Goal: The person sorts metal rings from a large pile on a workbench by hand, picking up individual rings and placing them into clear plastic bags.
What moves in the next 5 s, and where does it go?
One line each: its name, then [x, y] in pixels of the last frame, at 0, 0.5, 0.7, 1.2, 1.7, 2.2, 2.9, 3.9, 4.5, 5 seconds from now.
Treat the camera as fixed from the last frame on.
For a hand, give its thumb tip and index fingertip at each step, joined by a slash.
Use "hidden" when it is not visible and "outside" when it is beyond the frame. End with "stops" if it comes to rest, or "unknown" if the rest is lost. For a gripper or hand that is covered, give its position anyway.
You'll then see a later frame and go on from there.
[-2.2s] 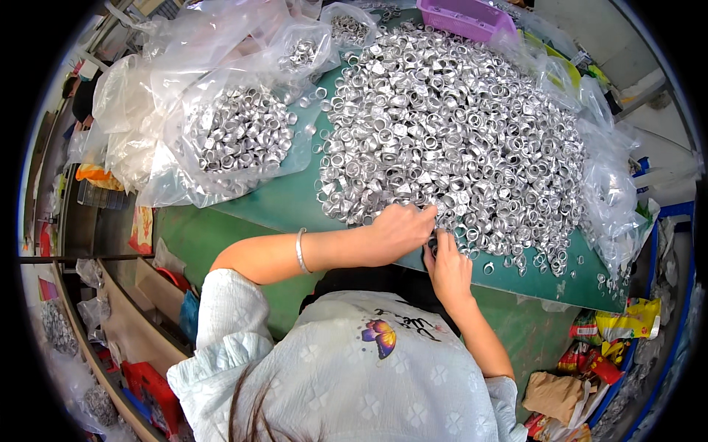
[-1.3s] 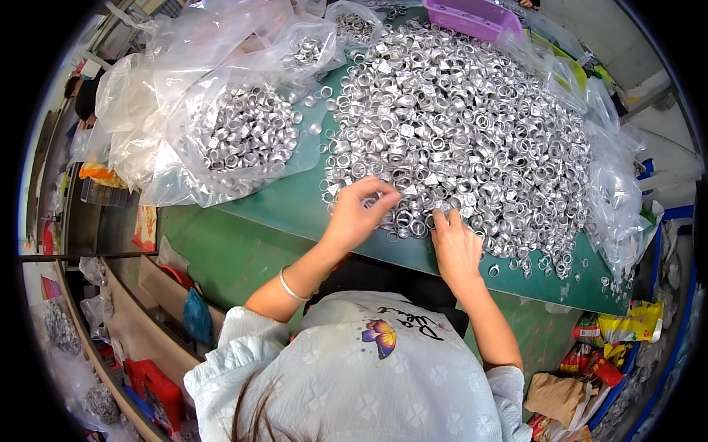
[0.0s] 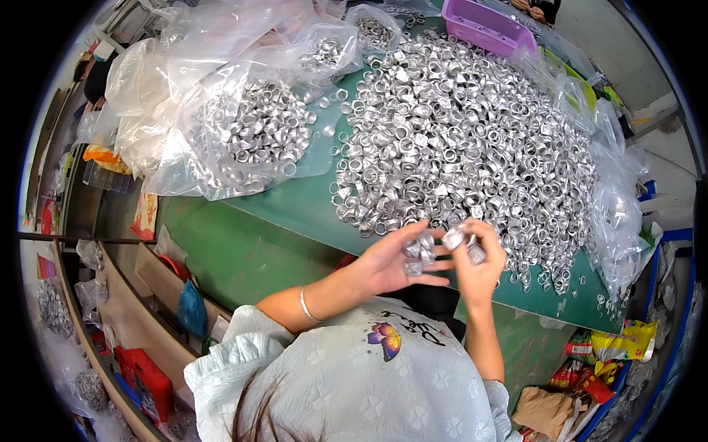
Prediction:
handful of silver rings: [418, 254] [385, 192] [328, 137] hidden hidden hidden hidden hidden hidden hidden
handful of silver rings: hidden hidden hidden hidden hidden hidden [496, 169] [518, 185] [426, 137] [469, 154]
left hand: [423, 219]/[443, 233] [381, 166]/[399, 166] [304, 115]/[319, 111] [211, 101]/[206, 99] [372, 131]/[378, 111] [398, 139]/[413, 124] [401, 126]/[409, 113] [417, 136]/[423, 125] [385, 134]/[390, 120] [386, 145]/[389, 124]
right hand: [456, 238]/[462, 228] [368, 200]/[396, 160] [365, 186]/[389, 149] [461, 217]/[465, 208] [445, 161]/[449, 147] [443, 147]/[438, 139] [494, 166]/[492, 153] [524, 176]/[513, 164] [425, 134]/[430, 136] [450, 133]/[448, 120]

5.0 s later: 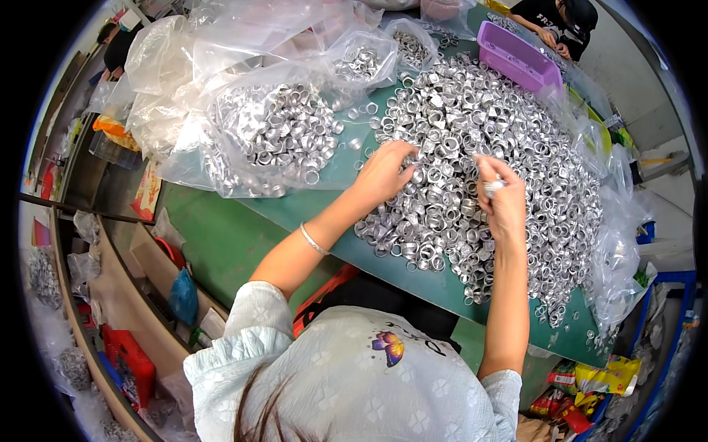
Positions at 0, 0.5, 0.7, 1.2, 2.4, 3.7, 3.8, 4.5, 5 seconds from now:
handful of silver rings: [490, 188] [494, 173] [520, 196] [489, 196] [496, 204] [427, 212] [428, 217] [420, 230] [301, 108]
left hand: [410, 167]/[416, 146] [421, 182]/[429, 167] [433, 183]/[435, 167] [419, 135]/[425, 129] [415, 133]/[417, 121] [422, 178]/[448, 197] [422, 181]/[441, 196] [432, 222]/[433, 204] [314, 107]/[307, 94]
right hand: [476, 166]/[475, 152] [484, 157]/[483, 147] [523, 182]/[504, 169] [496, 182]/[484, 189] [499, 181]/[490, 180] [433, 203]/[430, 189] [435, 209]/[431, 193] [432, 235]/[438, 203] [450, 193]/[451, 182]

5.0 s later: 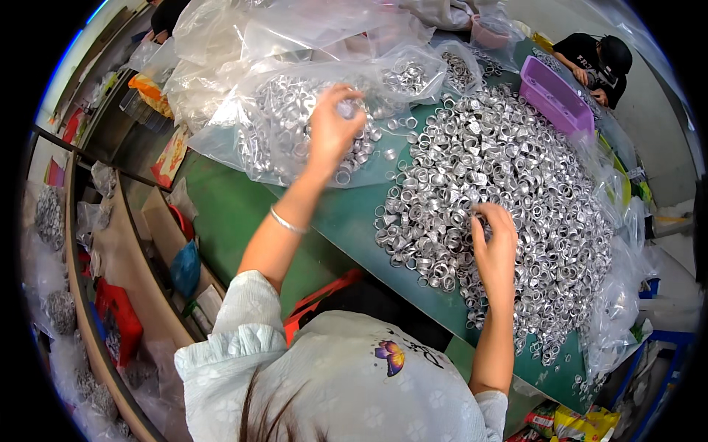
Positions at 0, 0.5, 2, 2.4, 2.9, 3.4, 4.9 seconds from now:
few silver rings: hidden hidden [532, 172] [551, 172] [534, 162] [546, 195] [598, 231]
left hand: [361, 110]/[356, 96] [338, 120]/[331, 99] [498, 162]/[501, 146] [508, 156]/[516, 141] [510, 156]/[512, 139] [512, 177]/[517, 158] [549, 193]/[554, 183]
right hand: [475, 219]/[477, 208] [463, 185]/[467, 182] [526, 172]/[534, 168] [544, 169]/[547, 160] [533, 171]/[536, 168] [543, 171]/[540, 174] [585, 225]/[589, 229]

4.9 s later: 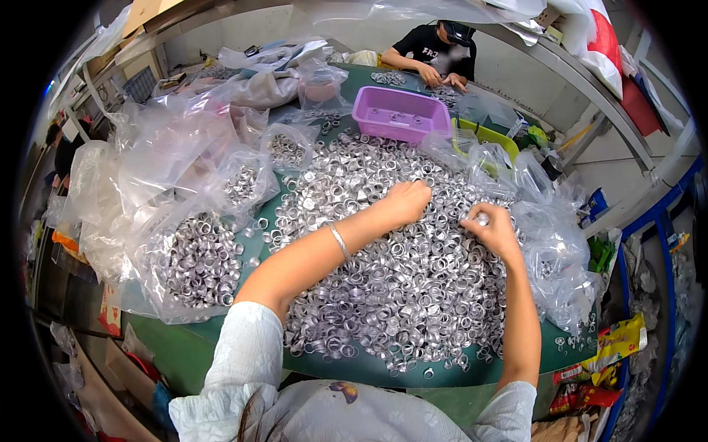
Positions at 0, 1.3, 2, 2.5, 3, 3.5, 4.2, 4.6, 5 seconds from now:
handful of silver rings: hidden hidden [371, 301] [287, 276] hidden hidden hidden hidden hidden
few silver rings: [482, 219] [477, 190] [397, 291] [290, 253] hidden hidden hidden hidden hidden
left hand: [417, 213]/[418, 201] [394, 216]/[391, 205] [373, 266]/[392, 274] [276, 251]/[285, 246] [165, 241]/[156, 241] [302, 246]/[300, 224] [367, 227]/[379, 216] [369, 234]/[375, 218] [358, 247]/[368, 234]
right hand: [465, 222]/[473, 222] [470, 194]/[467, 190] [380, 286]/[377, 278] [270, 256]/[277, 249] [217, 215]/[217, 216] [374, 279]/[369, 271] [403, 222]/[404, 199] [406, 243]/[397, 225] [411, 266]/[406, 251]

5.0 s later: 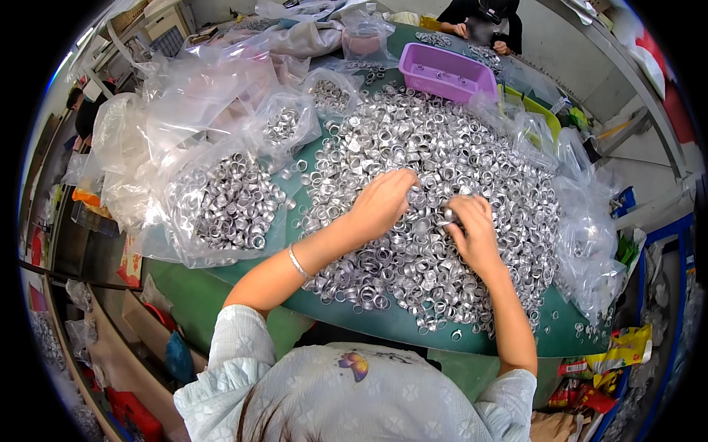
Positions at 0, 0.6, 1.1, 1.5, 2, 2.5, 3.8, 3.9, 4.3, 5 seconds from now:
handful of silver rings: hidden [393, 206] [386, 198] [382, 195] [396, 208] [407, 245] [403, 259] [399, 251] [386, 237] [363, 211]
few silver rings: hidden [493, 211] [503, 192] [486, 181] [476, 209] [441, 249] hidden hidden hidden hidden
left hand: [402, 195]/[414, 182] [399, 214]/[397, 199] [393, 210]/[390, 191] [389, 205]/[392, 184] [404, 219]/[399, 190] [407, 257]/[414, 216] [401, 230]/[414, 239] [407, 229]/[418, 230] [409, 181]/[409, 176] [362, 191]/[382, 182]
right hand: [454, 221]/[451, 204] [488, 208]/[499, 209] [495, 186]/[498, 194] [475, 177]/[482, 169] [473, 205]/[475, 196] [417, 263]/[426, 231] [423, 258]/[426, 228] [454, 215]/[454, 201] [449, 173]/[448, 169] [414, 195]/[429, 192]

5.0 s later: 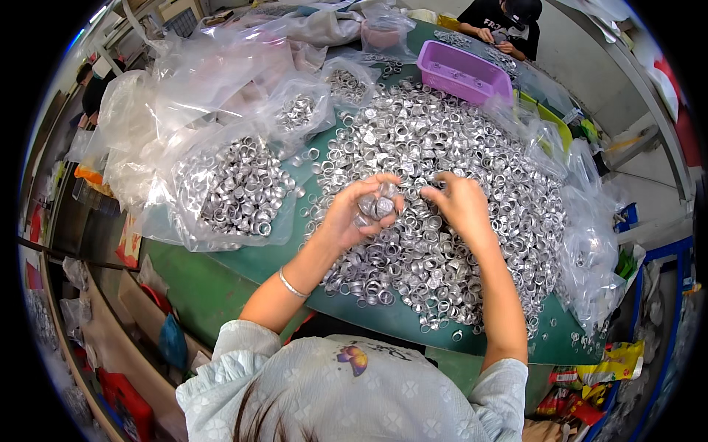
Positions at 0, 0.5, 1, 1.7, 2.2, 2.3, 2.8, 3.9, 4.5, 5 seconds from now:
large clear plastic bag of rings: [230, 190] [230, 190] [230, 190] [230, 190] [230, 190] [230, 190] [230, 190] [228, 197] [221, 194] [202, 182]
handful of silver rings: [376, 204] [368, 191] [369, 187] [372, 181] [297, 189] [246, 177] hidden hidden hidden hidden
few silver rings: hidden [474, 180] [463, 158] [448, 155] [344, 184] [292, 165] hidden hidden hidden hidden
left hand: [377, 183]/[397, 176] [381, 178]/[385, 177] [380, 162]/[378, 154] [361, 156]/[371, 160] [270, 178]/[280, 175] [223, 173]/[226, 168] [252, 190]/[242, 169] [261, 224]/[259, 207] [218, 222]/[223, 208] [175, 205]/[180, 192]
right hand: [427, 192]/[442, 190] [465, 162]/[462, 165] [448, 156]/[448, 160] [431, 148]/[432, 151] [345, 159]/[333, 164] [293, 143]/[281, 149] [265, 145]/[257, 142] [191, 207]/[183, 168] [241, 208]/[239, 171] [312, 161]/[335, 150]

